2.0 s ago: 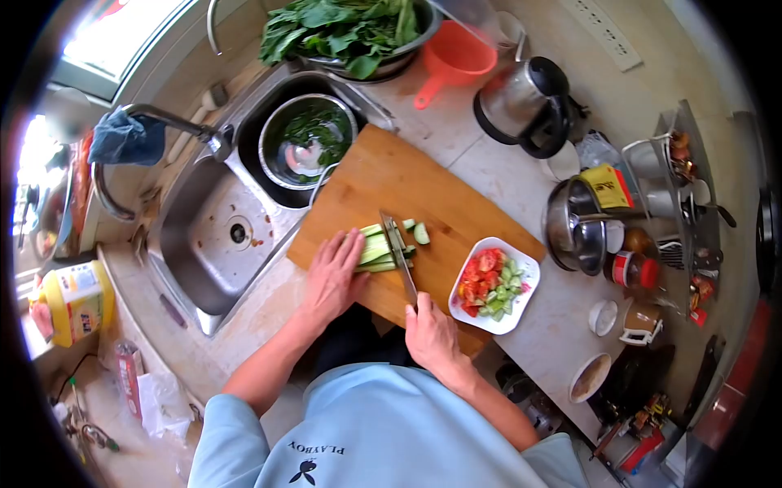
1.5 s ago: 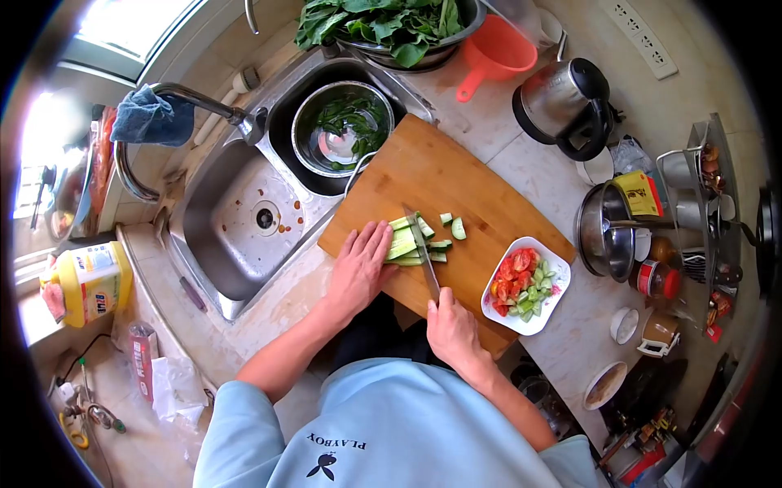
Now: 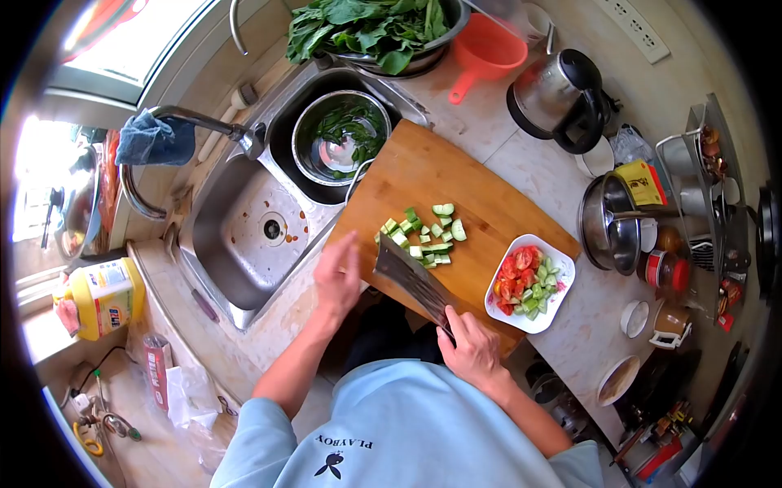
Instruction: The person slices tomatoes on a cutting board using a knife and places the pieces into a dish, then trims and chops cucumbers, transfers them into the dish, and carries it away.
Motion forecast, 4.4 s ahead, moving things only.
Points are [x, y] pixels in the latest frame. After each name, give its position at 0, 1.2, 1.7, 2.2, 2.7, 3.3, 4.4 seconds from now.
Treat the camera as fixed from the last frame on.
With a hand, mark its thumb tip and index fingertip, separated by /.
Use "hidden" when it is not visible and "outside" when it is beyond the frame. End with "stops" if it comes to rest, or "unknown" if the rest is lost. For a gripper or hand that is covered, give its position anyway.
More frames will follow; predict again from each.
steel cleaver with dark handle: [415, 282] [461, 267] [460, 268] [455, 280] [562, 329] [583, 334] [440, 279]
bunch of cut cucumber pieces: [423, 235] [428, 237] [435, 242] [447, 239] [556, 293] [551, 283] [540, 287]
left hand: [355, 251]/[352, 235] [423, 272]/[442, 213] [437, 270]/[453, 218] [460, 247]/[467, 219] [561, 306]/[574, 284] [553, 313]/[568, 281] [430, 262]/[426, 222]
right hand: [439, 331]/[447, 307] [464, 306]/[456, 318] [458, 304]/[454, 319] [449, 307]/[448, 319] [537, 360]/[528, 371] [557, 367]/[548, 376] [440, 316]/[444, 330]

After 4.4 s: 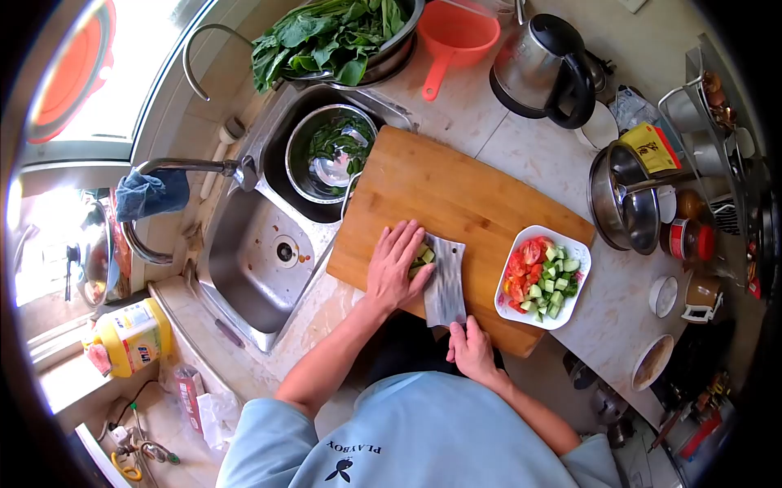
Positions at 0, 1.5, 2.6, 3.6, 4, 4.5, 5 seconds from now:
steel cleaver with dark handle: [445, 285] [514, 342] [429, 286] [429, 286] hidden hidden hidden
bunch of cut cucumber pieces: [553, 282] [553, 282] [558, 277] [542, 273] [590, 339] [617, 336] hidden
square white dish of chopped vegetables: [542, 277] [542, 277] [542, 277] [544, 281] [598, 347] [626, 347] hidden
left hand: [432, 269]/[421, 229] [397, 217]/[398, 197] [557, 314]/[560, 297] [515, 260]/[516, 253] [589, 331]/[585, 317] [553, 455]/[549, 447] [595, 451]/[598, 442]
right hand: [451, 323]/[458, 335] [518, 383]/[525, 363] [547, 312]/[558, 305] [566, 309]/[562, 299] [594, 377]/[599, 367] [618, 367]/[619, 363] outside

